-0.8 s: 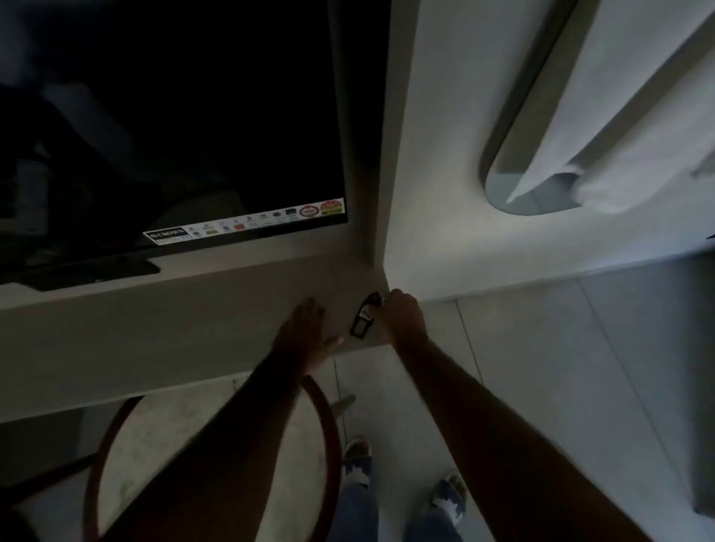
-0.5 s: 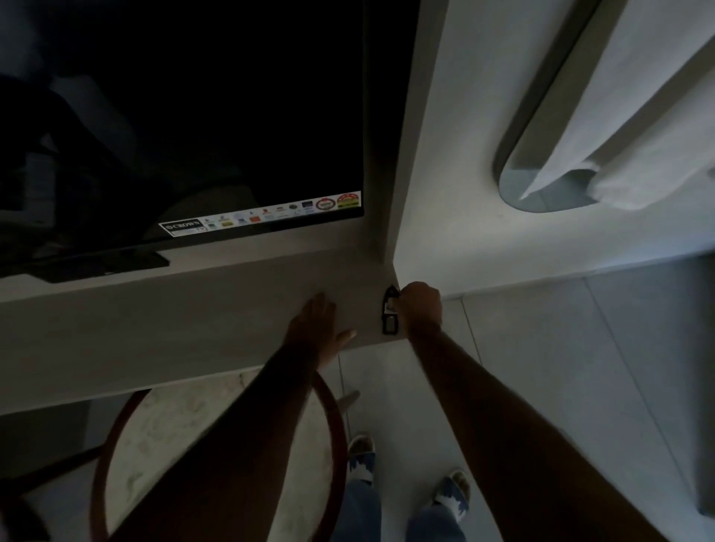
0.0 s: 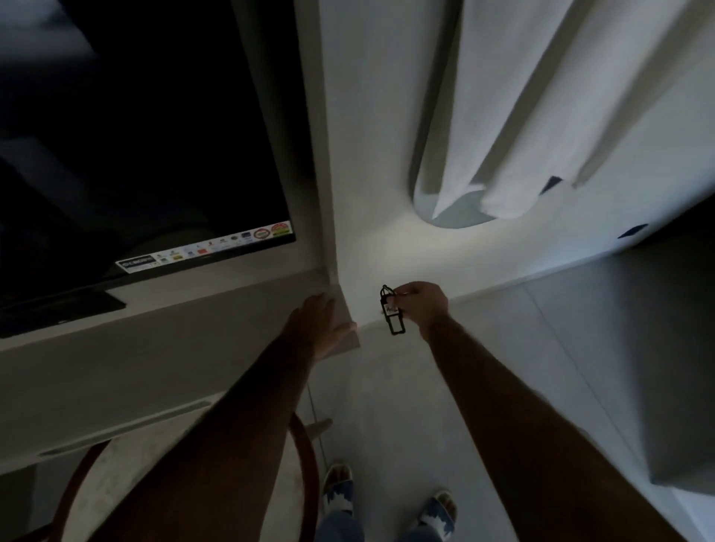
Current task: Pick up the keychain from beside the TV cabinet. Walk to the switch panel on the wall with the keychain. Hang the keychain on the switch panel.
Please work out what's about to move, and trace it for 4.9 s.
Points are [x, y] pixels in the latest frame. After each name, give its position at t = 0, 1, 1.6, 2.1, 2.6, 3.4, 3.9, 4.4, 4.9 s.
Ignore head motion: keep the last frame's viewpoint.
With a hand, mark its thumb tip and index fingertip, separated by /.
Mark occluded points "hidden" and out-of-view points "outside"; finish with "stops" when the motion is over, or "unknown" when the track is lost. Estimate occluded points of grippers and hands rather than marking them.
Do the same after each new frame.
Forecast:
black keychain with white tag: [391, 308] outside outside outside outside outside outside outside outside
left hand: [353, 322]/[331, 295] outside outside outside outside outside outside outside outside
right hand: [387, 304]/[394, 300] outside outside outside outside outside outside outside outside

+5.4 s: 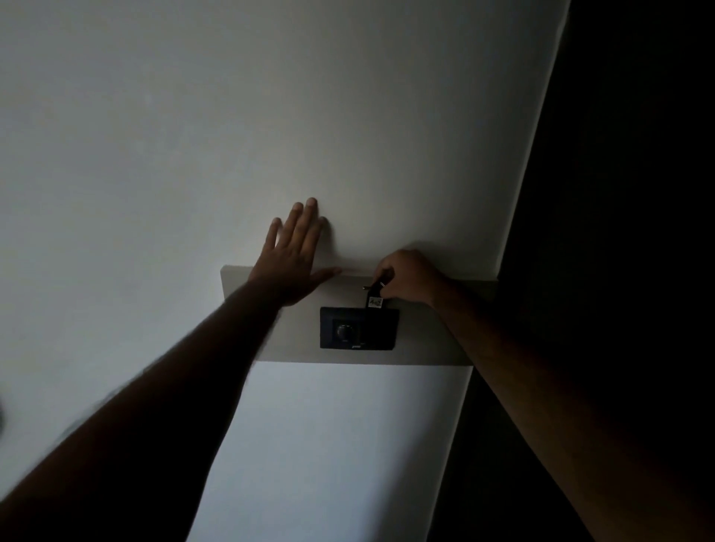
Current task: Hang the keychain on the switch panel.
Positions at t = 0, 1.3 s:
black keychain with white tag: [375, 301] [369, 319]
right hand: [386, 297]/[377, 286] [380, 314]/[372, 298]

